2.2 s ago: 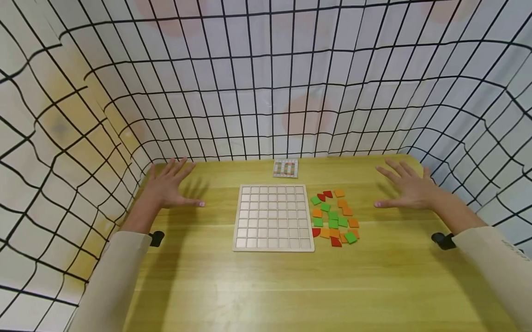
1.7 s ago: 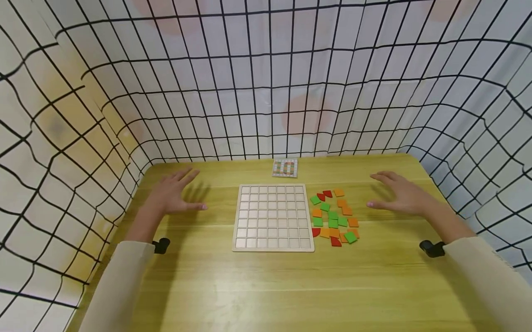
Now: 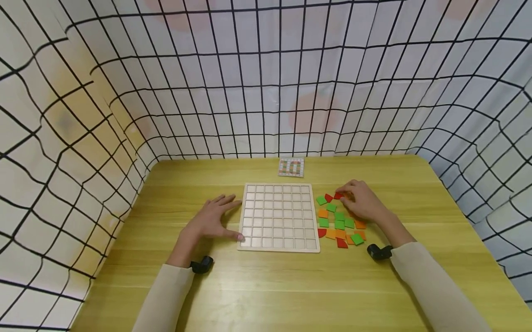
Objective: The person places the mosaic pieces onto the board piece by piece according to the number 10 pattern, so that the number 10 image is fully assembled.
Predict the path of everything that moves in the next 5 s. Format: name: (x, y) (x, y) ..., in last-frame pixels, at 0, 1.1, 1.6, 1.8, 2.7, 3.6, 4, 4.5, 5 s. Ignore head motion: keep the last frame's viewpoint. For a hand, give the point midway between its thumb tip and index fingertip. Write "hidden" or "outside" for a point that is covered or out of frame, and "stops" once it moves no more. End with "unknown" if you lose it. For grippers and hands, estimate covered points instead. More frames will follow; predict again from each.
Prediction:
red quarter-circle tile: (338, 196) (338, 194) (339, 193) (338, 192) (302, 194) (296, 195) stops
right hand: (341, 195) (341, 196) (342, 195) (342, 194) (306, 196) (299, 196) (298, 196) (319, 194) (347, 193)

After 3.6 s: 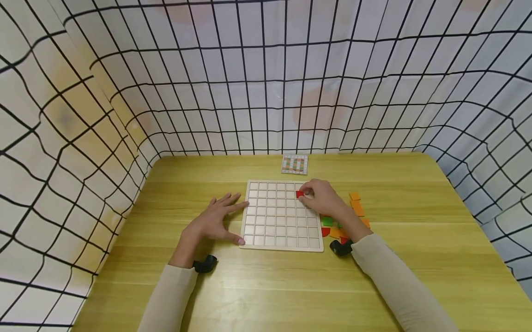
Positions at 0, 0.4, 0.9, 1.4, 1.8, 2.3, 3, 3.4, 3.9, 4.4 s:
orange square tile: (355, 196) (355, 196) (355, 196) (355, 196) (355, 196) (359, 196) (361, 195) (360, 195) (349, 193) (327, 191)
right hand: (302, 195) (302, 195) (323, 193) (352, 192) (361, 195) (366, 195) (363, 196) (363, 195) (352, 194) (329, 193)

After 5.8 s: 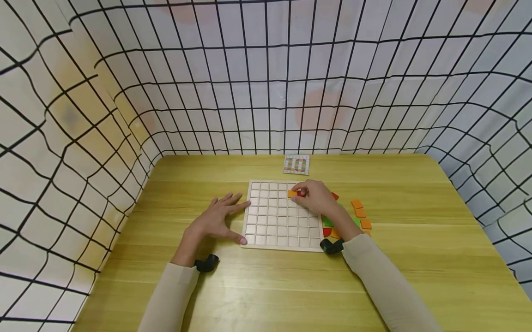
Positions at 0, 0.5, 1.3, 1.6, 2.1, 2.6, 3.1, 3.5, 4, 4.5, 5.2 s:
red quarter-circle tile: (335, 196) (335, 196) (335, 196) (335, 196) (334, 197) (334, 196) (324, 191) (306, 190) (288, 191) (283, 194) (283, 194)
right hand: (295, 194) (299, 194) (337, 193) (338, 196) (338, 196) (338, 197) (328, 193) (311, 192) (293, 193) (287, 194) (287, 194)

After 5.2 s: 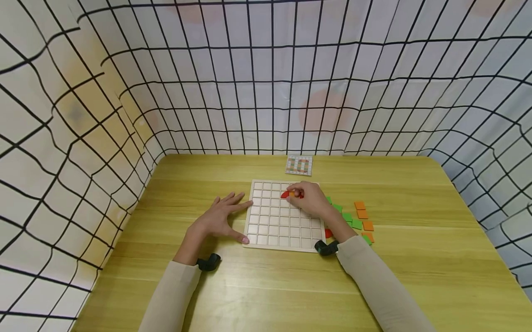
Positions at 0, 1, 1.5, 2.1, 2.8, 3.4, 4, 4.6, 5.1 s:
green square tile: (357, 223) (357, 223) (357, 223) (357, 223) (357, 220) (353, 215) (335, 204) (313, 202) (306, 203)
right hand: (290, 194) (324, 197) (343, 203) (357, 212) (361, 222) (357, 218) (339, 205) (317, 204) (310, 204)

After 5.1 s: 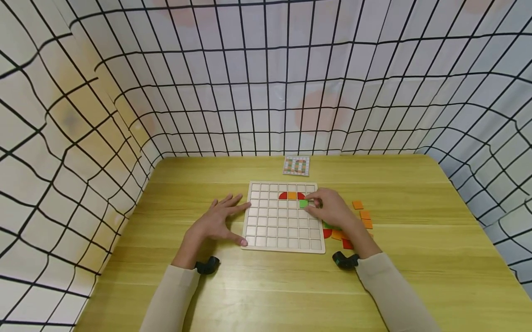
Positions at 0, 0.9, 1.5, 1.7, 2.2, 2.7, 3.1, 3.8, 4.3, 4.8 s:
green square tile: (363, 240) (363, 240) (363, 240) (363, 240) (363, 240) (364, 240) (361, 236) (340, 215) (314, 205) (291, 203)
right hand: (308, 204) (313, 203) (340, 211) (348, 215) (364, 230) (367, 238) (366, 237) (345, 217) (318, 207) (295, 205)

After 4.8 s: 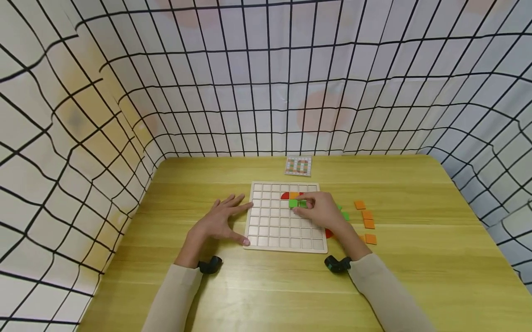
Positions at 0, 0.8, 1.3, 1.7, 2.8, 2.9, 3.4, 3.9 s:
right hand: (297, 205) (289, 202) (290, 203) (294, 202) (358, 203) stops

